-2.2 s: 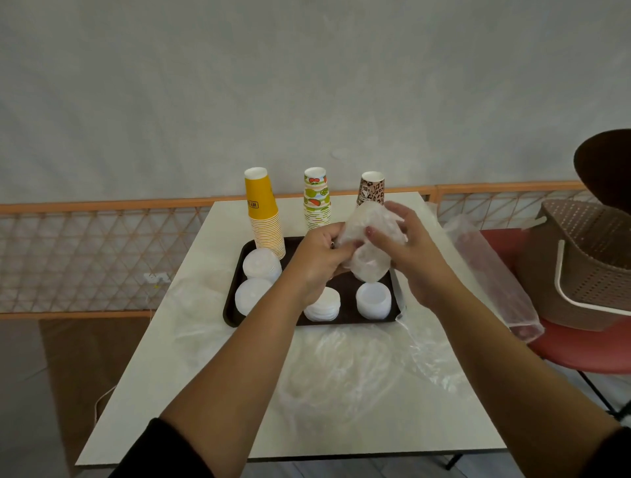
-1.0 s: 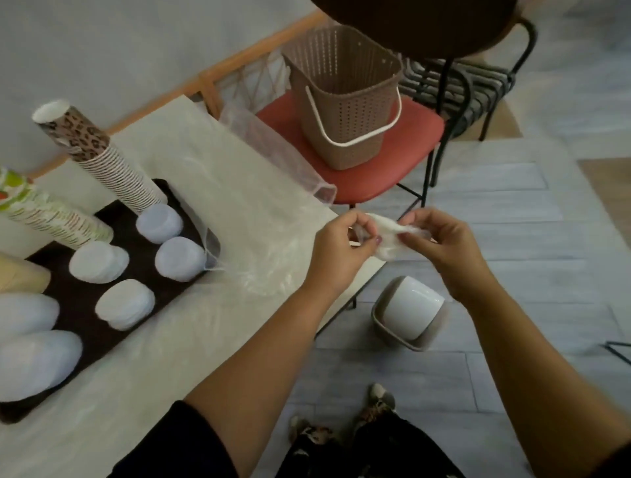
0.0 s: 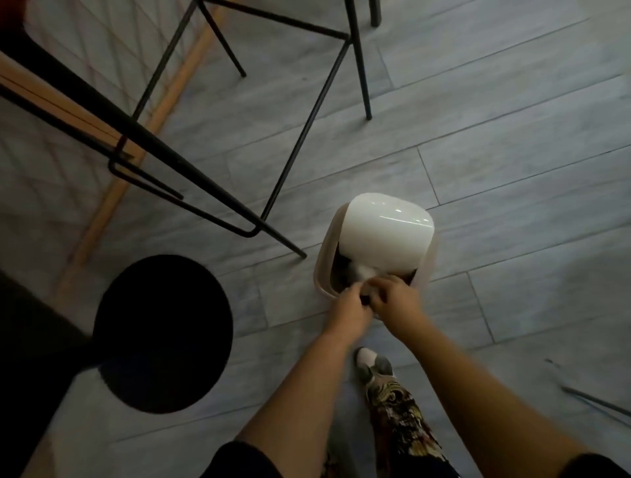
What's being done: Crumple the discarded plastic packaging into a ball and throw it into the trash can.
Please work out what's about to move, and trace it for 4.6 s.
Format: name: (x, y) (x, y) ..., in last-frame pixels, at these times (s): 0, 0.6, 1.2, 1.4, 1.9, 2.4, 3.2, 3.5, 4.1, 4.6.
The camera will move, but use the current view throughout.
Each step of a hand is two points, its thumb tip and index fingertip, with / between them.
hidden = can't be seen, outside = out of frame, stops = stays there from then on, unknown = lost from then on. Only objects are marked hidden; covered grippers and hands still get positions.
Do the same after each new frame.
white trash can swing lid: (385, 235) (365, 267) (365, 267) (365, 267) (365, 267) (365, 267) hidden hidden hidden hidden
right hand: (370, 291)/(365, 277) (381, 306)/(351, 296) unknown

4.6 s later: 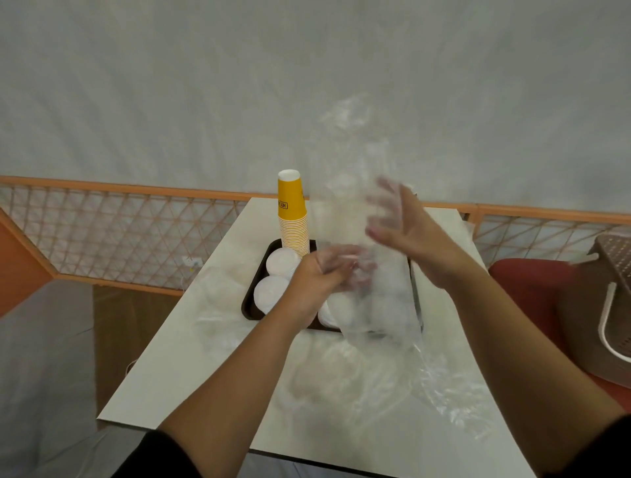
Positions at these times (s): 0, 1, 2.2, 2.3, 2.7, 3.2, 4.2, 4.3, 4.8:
clear plastic sleeve: (365, 232) (354, 271) (380, 262) (381, 270) (370, 280) (367, 262) (374, 243) (377, 250) (377, 252)
left hand: (355, 266)/(364, 254) (320, 217)/(333, 191) (343, 259)/(351, 237) (347, 252)/(357, 236) (339, 266)/(362, 262) (363, 259)/(357, 233) (386, 241)/(358, 209) (386, 238)/(370, 216) (369, 253)/(377, 241)
right hand: (360, 229)/(370, 185) (362, 251)/(360, 219) (379, 250)/(379, 249) (379, 245)/(373, 241) (378, 272)/(367, 258) (380, 246)/(373, 232) (377, 248)/(371, 232) (375, 250)/(365, 238) (379, 249)/(401, 221)

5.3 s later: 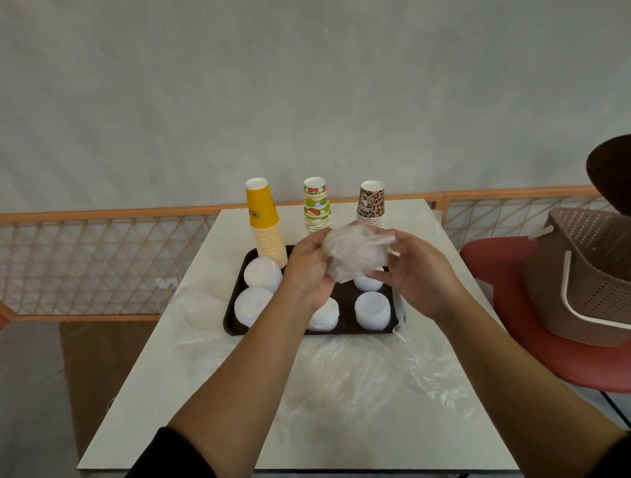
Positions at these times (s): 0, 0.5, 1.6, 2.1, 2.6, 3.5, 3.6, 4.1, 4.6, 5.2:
clear plastic sleeve: (357, 251) (467, 303) outside hidden hidden hidden hidden hidden hidden hidden
clear plastic sleeve: (446, 264) (446, 264) (446, 264) (446, 264) (446, 264) (446, 264) (446, 264) (480, 247) (411, 252) (340, 254)
left hand: (345, 245)/(353, 232) (440, 291)/(469, 293) outside outside outside (437, 328)/(428, 308) (434, 332)/(424, 312) (420, 242)/(447, 274) (403, 265)/(404, 251) (331, 235)/(331, 221)
right hand: (381, 243)/(363, 234) (471, 305)/(474, 289) outside outside outside (452, 314)/(477, 291) (460, 314)/(471, 295) (489, 261)/(464, 248) (420, 229)/(399, 233) (330, 251)/(327, 240)

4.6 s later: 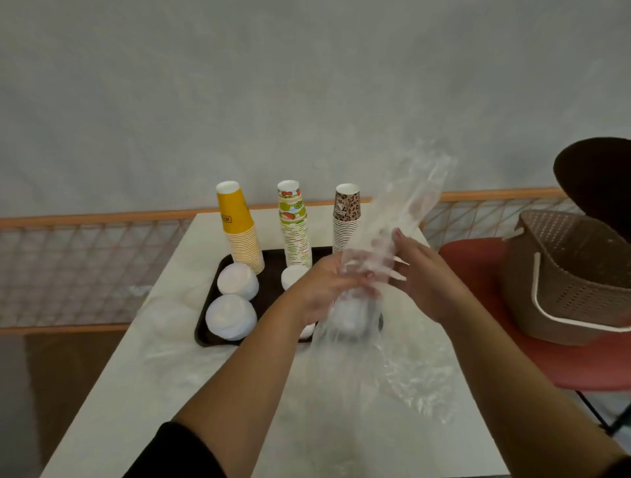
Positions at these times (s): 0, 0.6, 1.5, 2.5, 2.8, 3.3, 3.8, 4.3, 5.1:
clear plastic sleeve: (375, 261) (316, 254) (312, 352) (307, 277) (308, 294) (317, 257) (310, 266) (314, 268) (377, 289)
left hand: (374, 272)/(376, 257) (300, 242)/(299, 227) (277, 290)/(306, 285) (302, 282)/(297, 257) (290, 265)/(296, 254) (268, 238)/(250, 208) (279, 231)/(282, 222) (294, 229)/(294, 254) (376, 289)/(378, 255)
right hand: (390, 234)/(370, 239) (298, 259)/(296, 247) (312, 271)/(294, 271) (301, 275)/(296, 250) (317, 256)/(299, 256) (325, 254)/(328, 243) (314, 249)/(301, 244) (321, 259)/(351, 229) (374, 277)/(361, 281)

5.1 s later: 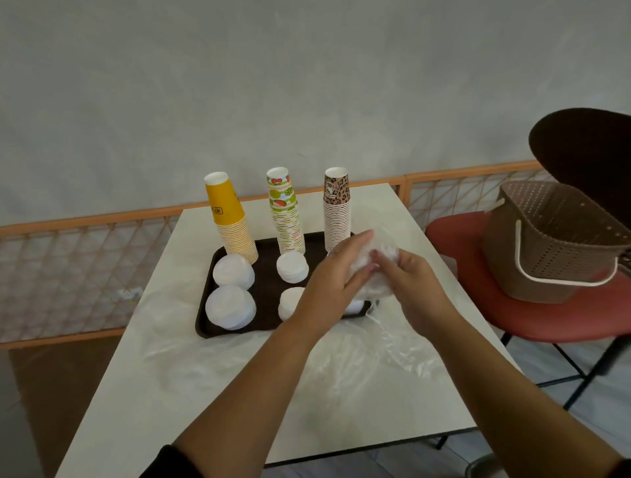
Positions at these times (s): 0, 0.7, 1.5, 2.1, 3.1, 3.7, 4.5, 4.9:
clear plastic sleeve: (375, 264) (525, 353) outside outside hidden hidden hidden hidden
clear plastic sleeve: hidden (384, 273) (384, 273) (384, 273) (384, 273) (384, 273) (394, 246) (379, 254)
white trash can swing lid: hidden outside outside outside (528, 472) stops
left hand: (374, 262)/(373, 230) (523, 347)/(530, 347) outside outside (454, 298)/(448, 272) (392, 278)/(380, 280) (390, 253)/(393, 229) (376, 248)/(371, 182)
right hand: (372, 252)/(360, 256) (539, 354)/(541, 332) outside outside (479, 318)/(474, 303) (420, 299)/(409, 277) (407, 218)/(411, 205) (378, 217)/(413, 151)

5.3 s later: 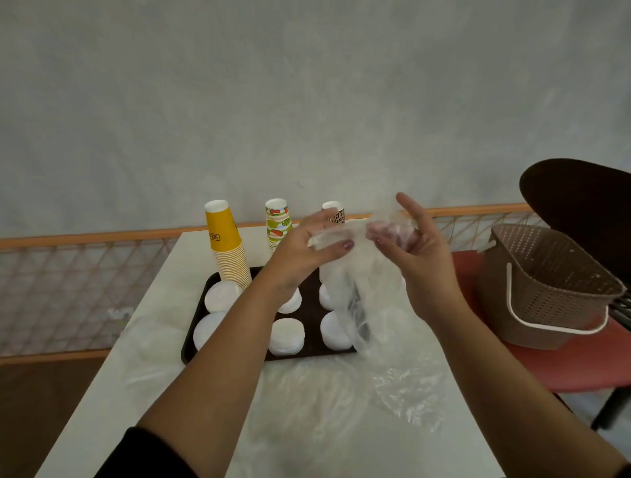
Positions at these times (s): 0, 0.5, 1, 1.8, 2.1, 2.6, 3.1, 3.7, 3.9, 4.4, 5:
clear plastic sleeve: (367, 271) (361, 280) (373, 282) (370, 282) (387, 269) (396, 292) (440, 270) (451, 311) (457, 306) (562, 391) outside
left hand: (353, 246)/(348, 227) (361, 239)/(351, 218) (361, 269)/(371, 265) (366, 269)/(360, 228) (373, 285)/(376, 267) (356, 285)/(374, 287) (456, 293)/(447, 257) (456, 305)/(455, 297) (456, 300)/(455, 283) (537, 375)/(563, 378) outside
right hand: (374, 238)/(394, 195) (360, 264)/(359, 251) (369, 271)/(361, 256) (394, 249)/(379, 238) (387, 285)/(377, 266) (441, 252)/(407, 275) (428, 283)/(438, 281) (460, 297)/(458, 280) (468, 316)/(463, 288) (595, 377)/(588, 381) outside

